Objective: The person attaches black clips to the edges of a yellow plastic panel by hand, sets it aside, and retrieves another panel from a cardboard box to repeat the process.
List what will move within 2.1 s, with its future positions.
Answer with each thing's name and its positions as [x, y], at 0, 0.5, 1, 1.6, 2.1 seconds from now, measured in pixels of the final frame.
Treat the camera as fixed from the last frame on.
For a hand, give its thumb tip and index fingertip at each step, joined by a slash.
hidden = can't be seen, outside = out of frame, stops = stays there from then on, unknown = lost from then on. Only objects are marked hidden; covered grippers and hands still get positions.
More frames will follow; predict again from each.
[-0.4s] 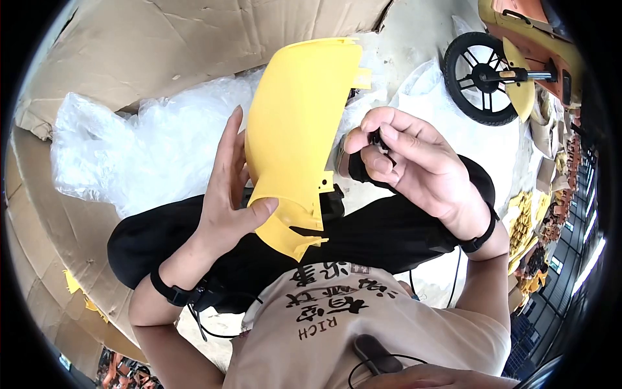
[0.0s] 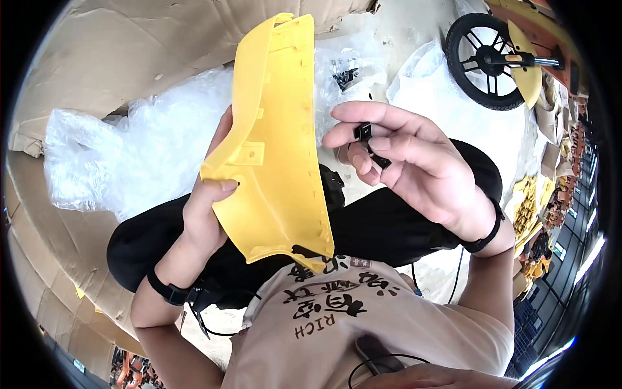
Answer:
yellow plastic panel: [277, 146] [284, 162] [292, 168] [297, 170] [299, 173]
small black clips: [366, 135] [350, 164] [335, 178] [339, 171] [340, 168]
left hand: [234, 182]/[239, 116] [236, 169]/[266, 135] [243, 169]/[279, 150] [252, 165]/[286, 148] [252, 164]/[287, 150]
right hand: [384, 128]/[344, 114] [367, 151]/[330, 145] [345, 178]/[317, 165] [352, 164]/[325, 155] [349, 168]/[325, 155]

